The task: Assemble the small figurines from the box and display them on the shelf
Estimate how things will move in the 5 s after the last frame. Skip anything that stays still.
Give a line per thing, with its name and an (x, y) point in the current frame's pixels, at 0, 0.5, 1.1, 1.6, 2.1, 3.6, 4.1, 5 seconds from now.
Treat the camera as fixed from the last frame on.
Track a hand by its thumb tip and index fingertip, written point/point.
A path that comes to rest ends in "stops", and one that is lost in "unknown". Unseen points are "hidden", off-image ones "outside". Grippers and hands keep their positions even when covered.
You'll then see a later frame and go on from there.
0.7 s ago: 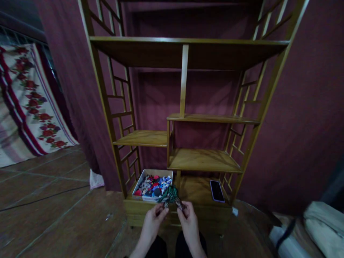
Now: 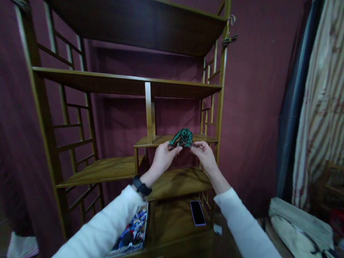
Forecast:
green caped figurine: (184, 138) (193, 128) (193, 127) (193, 128) (192, 128) (196, 129) stops
silver-white figurine: (112, 237) (112, 237) (112, 237) (112, 237) (112, 237) (112, 237) (111, 235) (119, 244)
left hand: (182, 148)/(180, 148) (191, 135)/(187, 133) (193, 134)/(189, 132) (188, 138)/(187, 135) (189, 136)/(186, 133) (104, 248)/(107, 244) (108, 244)/(108, 246) outside/(118, 257)
right hand: (192, 148)/(195, 145) (195, 137)/(197, 132) (197, 135)/(197, 134) (197, 136)/(197, 135) (197, 136)/(198, 135) (137, 233)/(134, 235) (123, 239)/(120, 238) (127, 256)/(125, 254)

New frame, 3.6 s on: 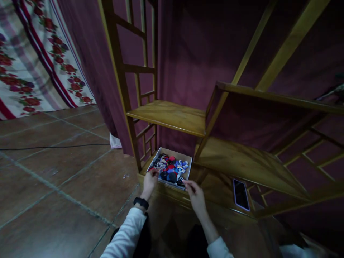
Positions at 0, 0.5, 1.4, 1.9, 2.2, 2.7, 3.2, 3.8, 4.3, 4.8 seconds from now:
silver-white figurine: (161, 166) (161, 165) (170, 180) (176, 195) (178, 194) (181, 192) (182, 195) (180, 198) (174, 194) (173, 196)
left hand: (157, 174)/(159, 172) (159, 171)/(158, 171) (166, 190)/(167, 188) (170, 207)/(170, 202) (172, 207)/(172, 203) (169, 211)/(176, 200) (168, 213)/(174, 202) (167, 214)/(170, 208) (167, 204)/(167, 200) (168, 203)/(170, 203)
right hand: (188, 185)/(184, 184) (170, 174)/(168, 172) (176, 194)/(174, 190) (181, 210)/(179, 206) (181, 207)/(180, 205) (183, 201)/(182, 199) (184, 204)/(183, 203) (181, 209)/(180, 205) (175, 212)/(173, 209) (174, 212)/(171, 213)

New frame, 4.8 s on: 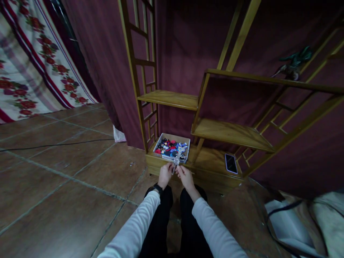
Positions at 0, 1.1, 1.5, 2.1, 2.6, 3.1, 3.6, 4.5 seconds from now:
silver-white figurine: (177, 161) (179, 160) (177, 162) (179, 160) (181, 164) (183, 160) (185, 159) (184, 164)
left hand: (173, 167)/(175, 167) (175, 167)/(175, 166) (173, 165)/(173, 166) (174, 165)/(175, 168) (176, 167)/(177, 166) (180, 170)/(180, 168) (183, 170)/(183, 168) (177, 171)/(180, 168)
right hand: (179, 168)/(176, 171) (178, 169)/(176, 166) (185, 165)/(183, 165) (181, 167)/(180, 168) (186, 165)/(184, 165) (183, 166)/(183, 164) (185, 164)/(184, 163) (185, 169)/(184, 167)

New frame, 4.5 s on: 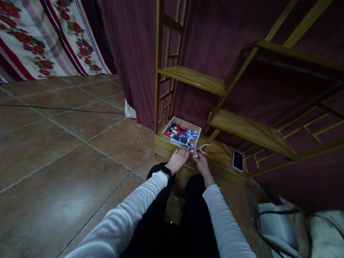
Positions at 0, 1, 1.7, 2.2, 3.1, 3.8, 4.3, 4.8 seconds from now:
silver-white figurine: (193, 150) (189, 155) (188, 147) (188, 147) (188, 145) (183, 147) (185, 147) (186, 145)
left hand: (186, 156)/(188, 154) (187, 153)/(186, 153) (184, 150)/(183, 149) (185, 155)/(184, 153) stops
right hand: (192, 156)/(191, 154) (187, 159)/(187, 158) (189, 155)/(188, 154) (191, 155)/(189, 152) (191, 155)/(189, 153) (189, 154)/(188, 152) (186, 155)/(184, 154) (192, 153)/(188, 150)

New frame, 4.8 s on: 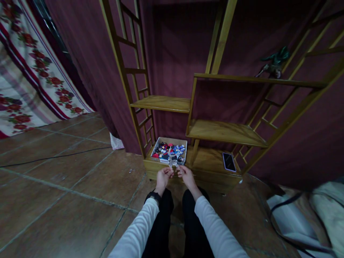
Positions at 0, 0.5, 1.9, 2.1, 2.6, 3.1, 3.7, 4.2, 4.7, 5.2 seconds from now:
silver-white figurine: (173, 163) (174, 162) (189, 154) (199, 147) (210, 148) (208, 147) (220, 141) (215, 144) (200, 160) (191, 168)
left hand: (174, 170)/(172, 170) (172, 171)/(171, 170) (185, 166)/(185, 162) (194, 161)/(194, 157) (203, 167)/(203, 158) (203, 159)/(201, 154) (217, 156)/(214, 152) (205, 164)/(210, 155) (191, 174)/(194, 170) (184, 177)/(186, 172)
right hand: (180, 169)/(177, 167) (180, 170)/(178, 168) (198, 167)/(194, 163) (209, 161)/(203, 157) (213, 159)/(208, 155) (221, 168)/(214, 162) (235, 154)/(226, 152) (219, 158)/(213, 155) (200, 170)/(197, 168) (195, 177)/(192, 176)

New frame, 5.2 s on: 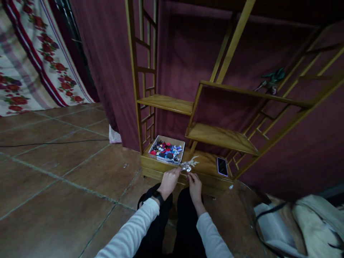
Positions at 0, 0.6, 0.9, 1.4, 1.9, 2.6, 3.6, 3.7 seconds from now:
silver-white figurine: (188, 166) (181, 164) (182, 167) (184, 165) (185, 159) (242, 102) (243, 66) (238, 66)
left hand: (179, 174)/(182, 170) (178, 169)/(180, 169) (185, 170)/(182, 173) (186, 173)/(185, 174) (186, 170)/(184, 169) (237, 116)/(233, 115) (240, 78)/(237, 74) (237, 78)/(234, 75)
right hand: (190, 175)/(187, 174) (182, 177)/(180, 175) (187, 175)/(186, 171) (188, 174)/(185, 172) (196, 172)/(192, 168) (252, 120)/(247, 116) (241, 80)/(243, 79) (239, 81)/(240, 80)

